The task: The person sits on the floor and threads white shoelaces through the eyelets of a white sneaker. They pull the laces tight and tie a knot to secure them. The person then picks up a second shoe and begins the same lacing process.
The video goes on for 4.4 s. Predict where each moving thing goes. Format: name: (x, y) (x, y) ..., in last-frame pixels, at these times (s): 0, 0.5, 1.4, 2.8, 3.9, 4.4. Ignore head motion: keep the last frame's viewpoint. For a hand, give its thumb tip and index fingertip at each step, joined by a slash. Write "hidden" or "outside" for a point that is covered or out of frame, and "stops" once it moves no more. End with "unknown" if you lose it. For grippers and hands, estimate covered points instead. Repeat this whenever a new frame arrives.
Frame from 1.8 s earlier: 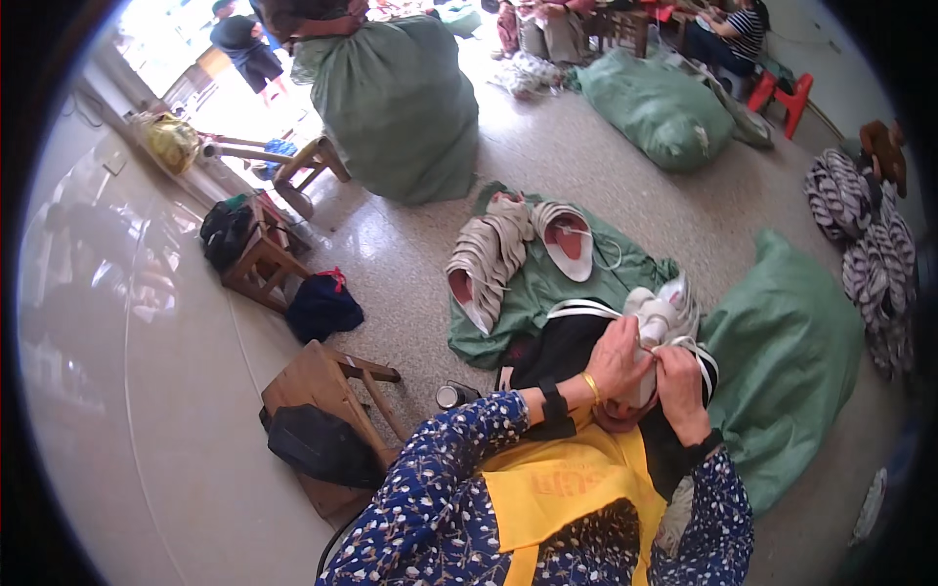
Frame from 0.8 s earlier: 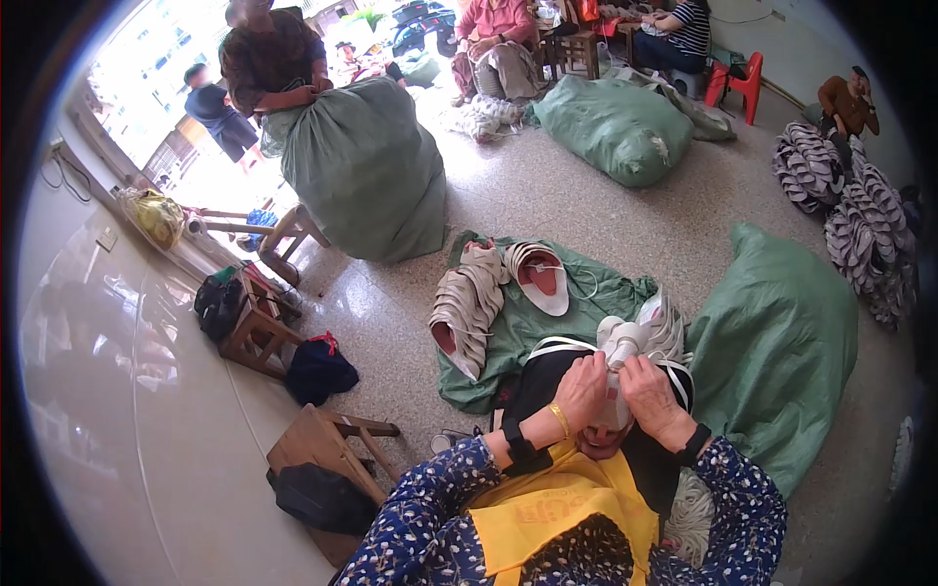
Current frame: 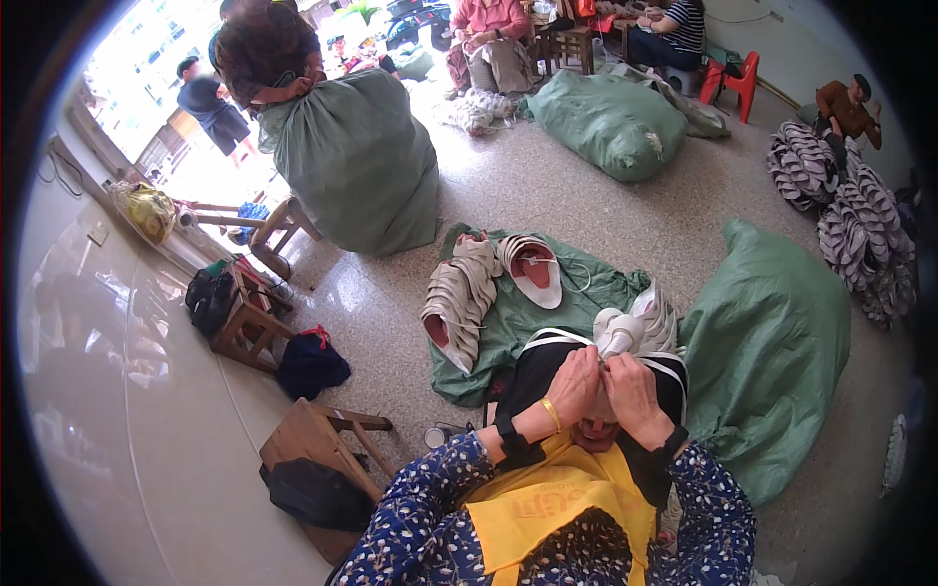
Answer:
white shoelace: (602, 362) (602, 359) (604, 355) (617, 374) (614, 367) (656, 386)
left hand: (596, 373)/(594, 361) (596, 371)/(593, 357) (595, 367)/(594, 353) (604, 371)/(597, 366) (606, 376)/(598, 369) (619, 375)/(618, 360)
right hand: (606, 371)/(607, 371) (603, 370)/(601, 369) (605, 367)/(609, 367) (629, 385)/(633, 380) (621, 377)/(625, 377) (712, 421)/(710, 424)

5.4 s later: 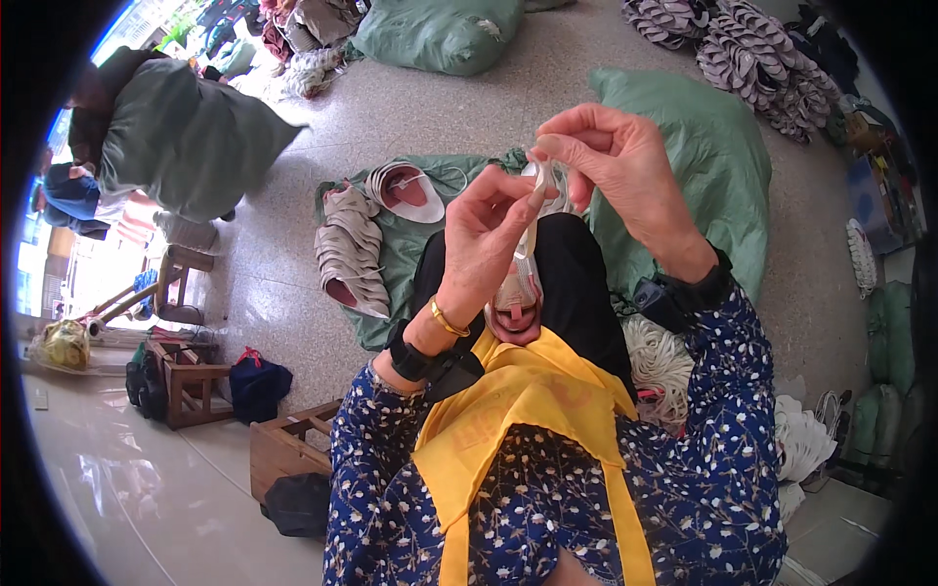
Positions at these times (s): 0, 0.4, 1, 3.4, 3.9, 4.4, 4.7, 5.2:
white shoelace: (533, 198) (535, 213) (522, 230) (541, 183) (543, 283) (496, 254) (503, 246) (503, 250)
left hand: (541, 195)/(536, 197) (533, 201)/(528, 205) (514, 257)/(506, 227) (521, 256)/(508, 236) (437, 314)/(421, 310) (360, 311)/(352, 315) (463, 257)/(455, 257) (495, 244)/(484, 241)
right hand: (548, 136)/(541, 138) (540, 192)/(537, 191) (536, 177)/(538, 187) (798, 65)/(771, 47) (729, 216)/(724, 208) (541, 269)/(549, 258) (524, 235)/(529, 224) (520, 225)/(511, 227)

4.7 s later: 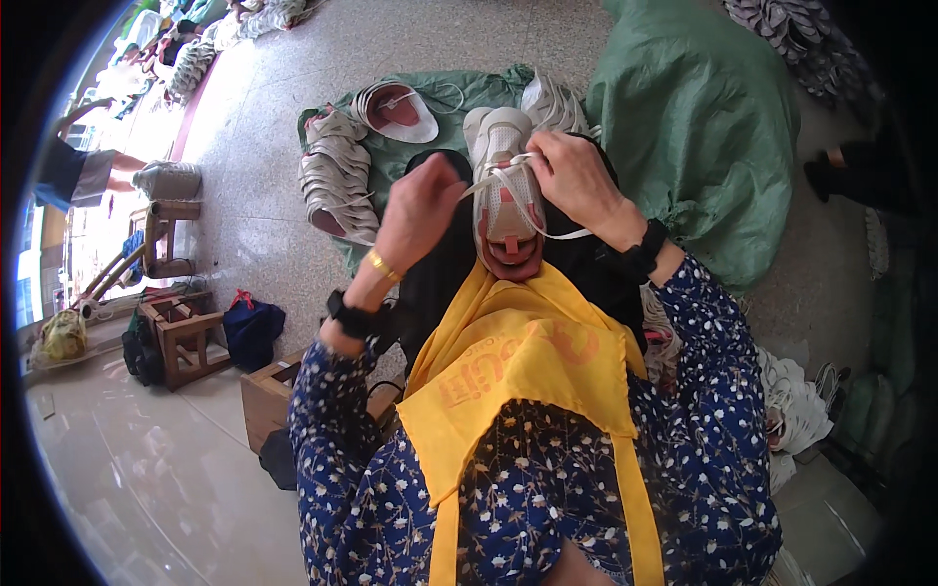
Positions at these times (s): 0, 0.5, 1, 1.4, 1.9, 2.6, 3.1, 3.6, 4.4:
left hand: (453, 184)/(444, 184) (493, 169)/(480, 165) (491, 168)/(478, 160) (481, 168)/(472, 167) (486, 166)/(476, 171) (486, 164)/(482, 174) (483, 167)/(481, 173) (482, 169)/(476, 165) (491, 190)/(477, 189)
right hand: (528, 159)/(533, 147) (522, 148)/(511, 150) (523, 146)/(519, 149) (523, 148)/(517, 149) (519, 144)/(511, 148) (524, 138)/(515, 148) (526, 135)/(518, 143) (539, 233)/(550, 229) (538, 211)/(552, 190)

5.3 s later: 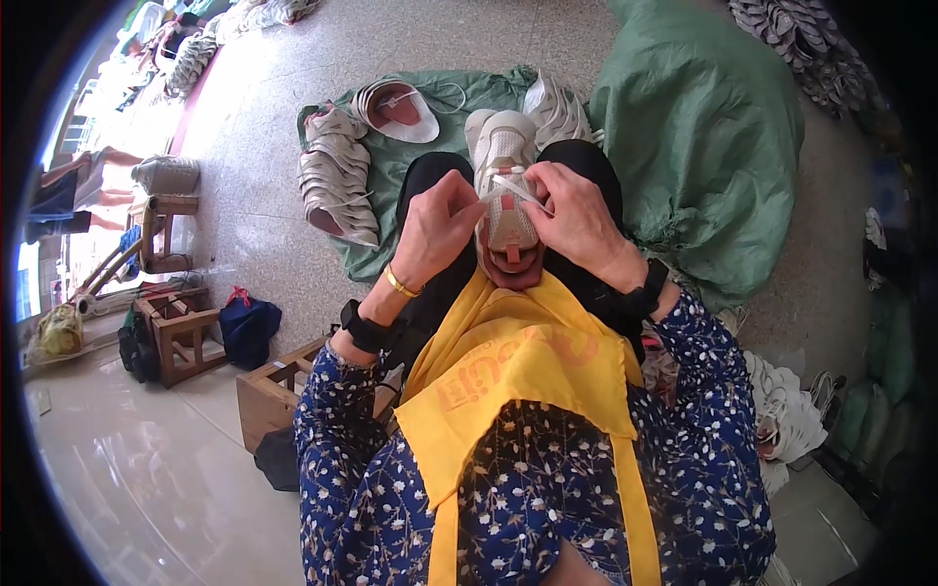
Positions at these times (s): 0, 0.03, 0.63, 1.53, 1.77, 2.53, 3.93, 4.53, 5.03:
left hand: (480, 205)/(467, 204) (481, 204)/(466, 203) (483, 209)/(474, 206) (433, 208)/(427, 205) (381, 223)/(376, 221) (238, 268)/(234, 274) (450, 249)/(442, 252) (467, 208)/(455, 208) (469, 192)/(460, 194)
right hand: (530, 203)/(537, 186) (529, 200)/(536, 183) (523, 196)/(527, 180) (604, 194)/(604, 189) (683, 207)/(681, 202) (771, 247)/(768, 242) (569, 228)/(556, 219) (541, 171)/(535, 166) (531, 176)/(535, 173)

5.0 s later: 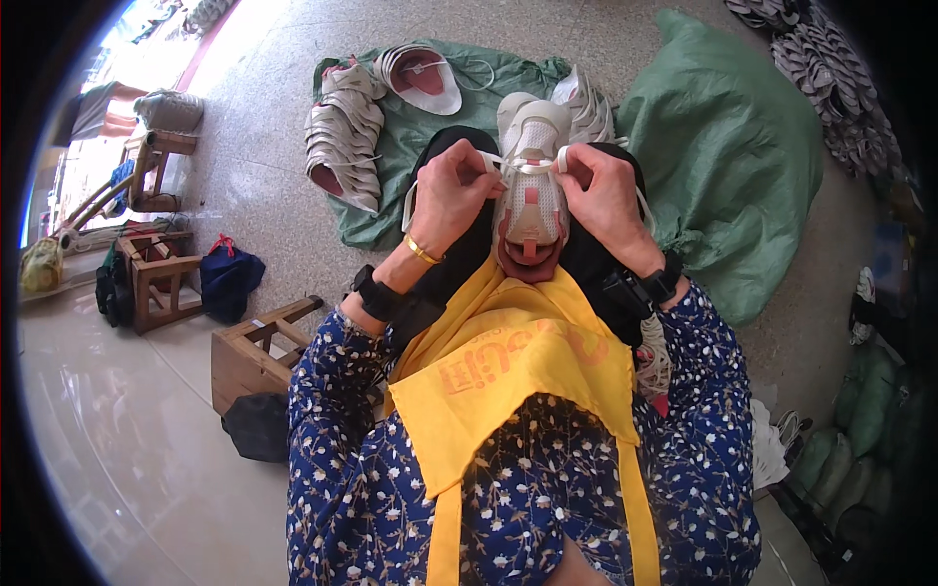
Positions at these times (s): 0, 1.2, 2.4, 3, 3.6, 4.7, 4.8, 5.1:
white shoelace: (532, 166) (535, 166) (537, 163) (537, 160) (536, 159) (515, 157) stops
left hand: (493, 174)/(484, 174) (502, 171)/(485, 164) (523, 185)/(504, 165) (513, 178)/(507, 161) stops
right hand: (561, 170)/(566, 167) (566, 174)/(579, 162) (565, 181)/(571, 174) (571, 170)/(571, 167) (564, 175)/(564, 171) (525, 171)/(527, 171) stops

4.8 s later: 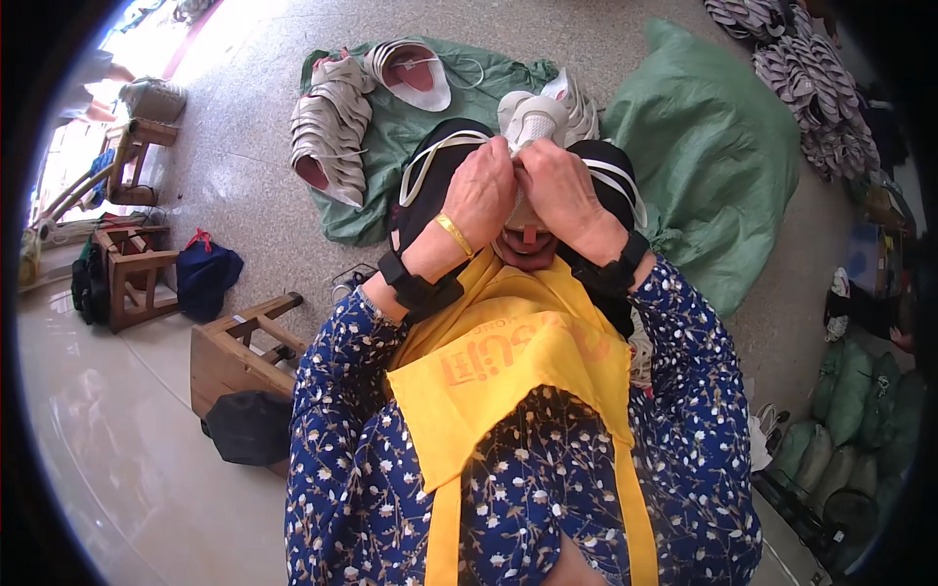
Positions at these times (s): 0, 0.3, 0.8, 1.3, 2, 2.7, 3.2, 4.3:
white shoelace: (514, 152) (514, 151) (509, 150) (529, 168) (540, 160) (524, 148) (541, 167) (553, 175)
left hand: (511, 171)/(501, 158) (511, 167)/(502, 157) (503, 164)/(501, 154) (504, 169)/(504, 158) (518, 168)/(508, 162) (554, 184)/(549, 171) (476, 164)/(468, 167) (523, 188)/(504, 169)
right hand: (523, 167)/(524, 167) (522, 166)/(522, 167) (513, 166)/(515, 162) (558, 179)/(558, 179) (571, 176)/(574, 179) (562, 138)/(563, 150) (627, 175)/(631, 187) (614, 199)/(621, 203)

